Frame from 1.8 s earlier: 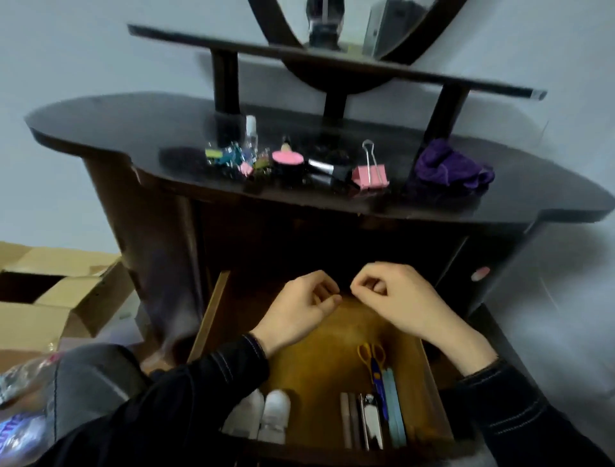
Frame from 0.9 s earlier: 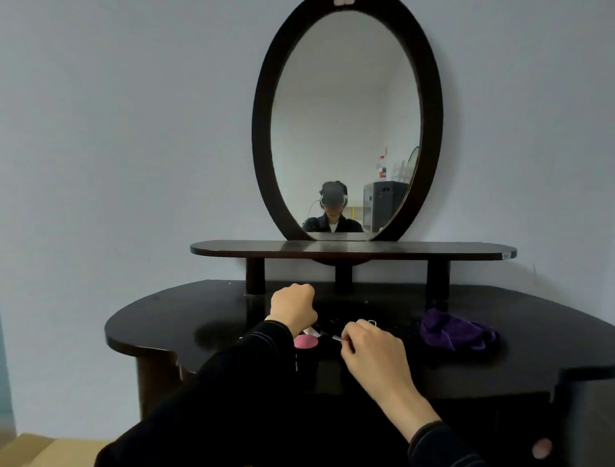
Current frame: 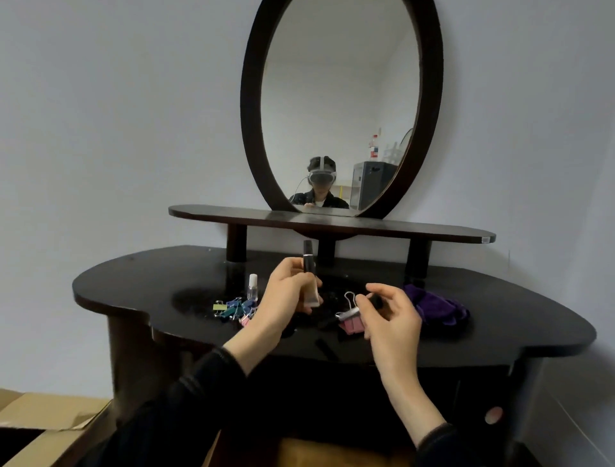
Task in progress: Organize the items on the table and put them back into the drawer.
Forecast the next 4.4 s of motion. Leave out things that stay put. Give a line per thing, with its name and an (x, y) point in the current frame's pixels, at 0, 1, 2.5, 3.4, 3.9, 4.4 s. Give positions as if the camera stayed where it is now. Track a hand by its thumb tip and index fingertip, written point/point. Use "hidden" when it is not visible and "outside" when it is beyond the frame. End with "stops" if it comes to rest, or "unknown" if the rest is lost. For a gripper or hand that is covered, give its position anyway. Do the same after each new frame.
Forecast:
black and silver makeup brush: (353, 311) outside outside stops
small cosmetic tube with black cap: (309, 276) outside outside outside outside outside
left hand: (309, 280)/(313, 271) outside outside outside outside outside
right hand: (361, 297)/(367, 287) outside outside outside outside outside

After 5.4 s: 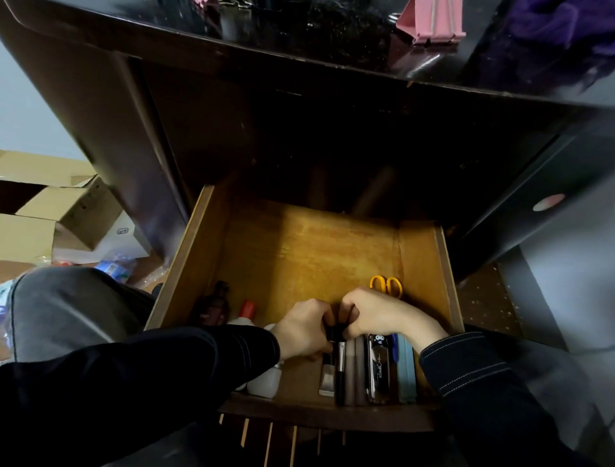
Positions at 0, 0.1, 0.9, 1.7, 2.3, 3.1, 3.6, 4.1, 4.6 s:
bunch of small colorful binder clips: outside outside outside outside outside outside (216, 9) (214, 12) outside
left hand: (328, 347)/(329, 324) (328, 351)/(328, 330) (332, 353)/(328, 334) (331, 315)/(322, 302) (289, 18)/(281, 42) outside outside outside outside
right hand: (344, 335)/(343, 324) (344, 336)/(344, 326) (342, 337)/(344, 327) (347, 294)/(347, 298) (335, 3)/outside outside outside outside outside

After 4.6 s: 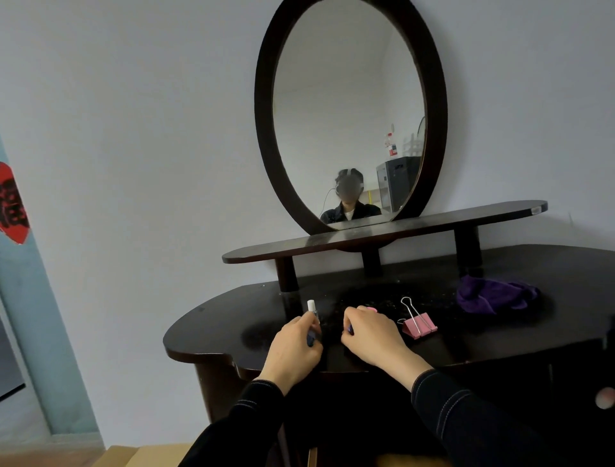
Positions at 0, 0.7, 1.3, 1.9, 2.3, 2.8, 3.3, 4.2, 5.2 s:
bunch of small colorful binder clips: (312, 337) (306, 325) (306, 320) (318, 325) (319, 327) (316, 336) outside outside outside
small blue binder clip: hidden hidden hidden hidden hidden (344, 313) outside outside outside
left hand: (316, 341)/(317, 335) (316, 316)/(311, 312) (300, 305)/(305, 301) (312, 303)/(322, 308) (308, 297)/(326, 293) (323, 307)/(325, 316) (385, 460)/outside outside outside
right hand: (345, 329)/(347, 329) (355, 324)/(354, 323) (355, 323)/(354, 318) (338, 290)/(337, 286) (303, 307)/(303, 307) (351, 311)/(349, 296) outside outside outside

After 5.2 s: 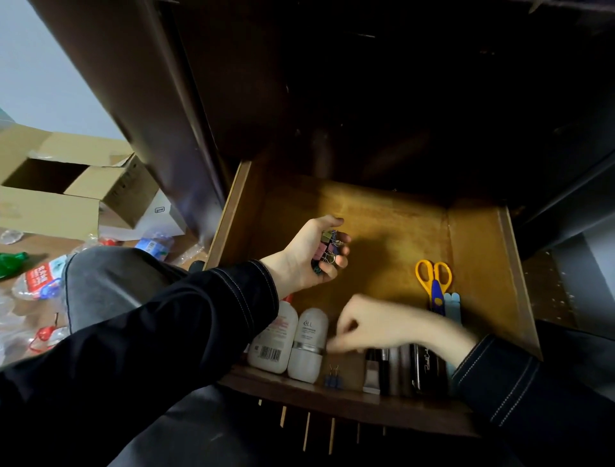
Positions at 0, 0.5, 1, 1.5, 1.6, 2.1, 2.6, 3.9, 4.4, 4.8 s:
bunch of small colorful binder clips: (328, 250) (334, 265) (332, 260) (327, 255) (327, 255) (327, 257) (326, 258) (332, 261) (324, 257) (324, 256)
small yellow binder clip: hidden (340, 251) (362, 226) (355, 365) (354, 371) (352, 385) stops
small pink binder clip: hidden hidden hidden hidden hidden hidden hidden (362, 255) (348, 317) (334, 366)
left hand: (345, 227)/(347, 245) (353, 241)/(358, 262) (350, 242)/(352, 253) (343, 242)/(343, 248) (343, 241)/(343, 247) (344, 245)/(344, 251) (343, 244)/(345, 251) (360, 252)/(360, 253) (338, 238)/(337, 243) (339, 239)/(339, 244)
right hand: (325, 345)/(348, 355) (344, 258)/(352, 258) (376, 227)/(371, 229) (354, 354)/(357, 356) (357, 357)/(357, 360) (355, 367)/(362, 367) (348, 373)/(365, 373) (373, 240)/(368, 239) (345, 303)/(353, 309) (330, 351)/(338, 350)

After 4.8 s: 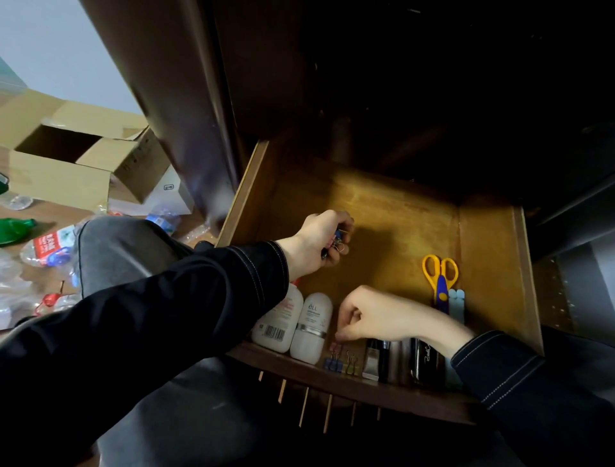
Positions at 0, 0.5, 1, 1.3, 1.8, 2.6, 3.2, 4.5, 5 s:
bunch of small colorful binder clips: (333, 243) (333, 242) (343, 252) (347, 247) (346, 246) (334, 239) (337, 240) (343, 246) (354, 254)
small pink binder clip: hidden hidden hidden (356, 249) (360, 238) (365, 269) (352, 357) stops
left hand: (349, 227)/(349, 232) (349, 225)/(349, 232) (354, 235)/(352, 247) (361, 227)/(358, 243) (365, 237)/(368, 245) (355, 231)/(352, 235) (359, 235)/(356, 238) (359, 232)/(358, 241) (367, 239)/(375, 251)
right hand: (332, 335)/(340, 336) (329, 340)/(342, 345) (368, 240)/(367, 250) (355, 254)/(357, 258) (369, 242)/(364, 245) (371, 265)/(367, 258) (357, 342)/(348, 343) (365, 240)/(365, 253) (371, 239)/(371, 262)

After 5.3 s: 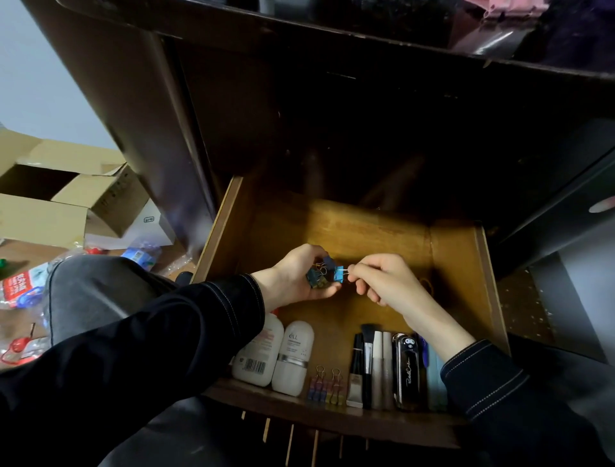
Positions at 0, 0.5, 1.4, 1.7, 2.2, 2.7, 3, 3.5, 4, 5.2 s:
small teal binder clip: (339, 274) (323, 356) (320, 374) stops
small blue binder clip: hidden (326, 260) (326, 260) (326, 260) (325, 259) (325, 259) (325, 258) (328, 261) (347, 270) (337, 318)
left hand: (329, 260)/(334, 267) (322, 255)/(334, 263) (323, 255)/(335, 263) (322, 254)/(334, 263) (322, 253)/(333, 262) (322, 254)/(334, 262) (322, 254)/(334, 262) (318, 258)/(335, 264) (349, 263)/(352, 272) (328, 257)/(335, 263)
right hand: (350, 267)/(347, 281) (326, 347)/(329, 349) (322, 360)/(325, 363) (317, 358)/(323, 361) (343, 371)/(333, 376) (335, 359)/(329, 364) (336, 363)/(325, 366) (339, 299)/(336, 307) (342, 272)/(342, 266) (336, 308)/(338, 313)

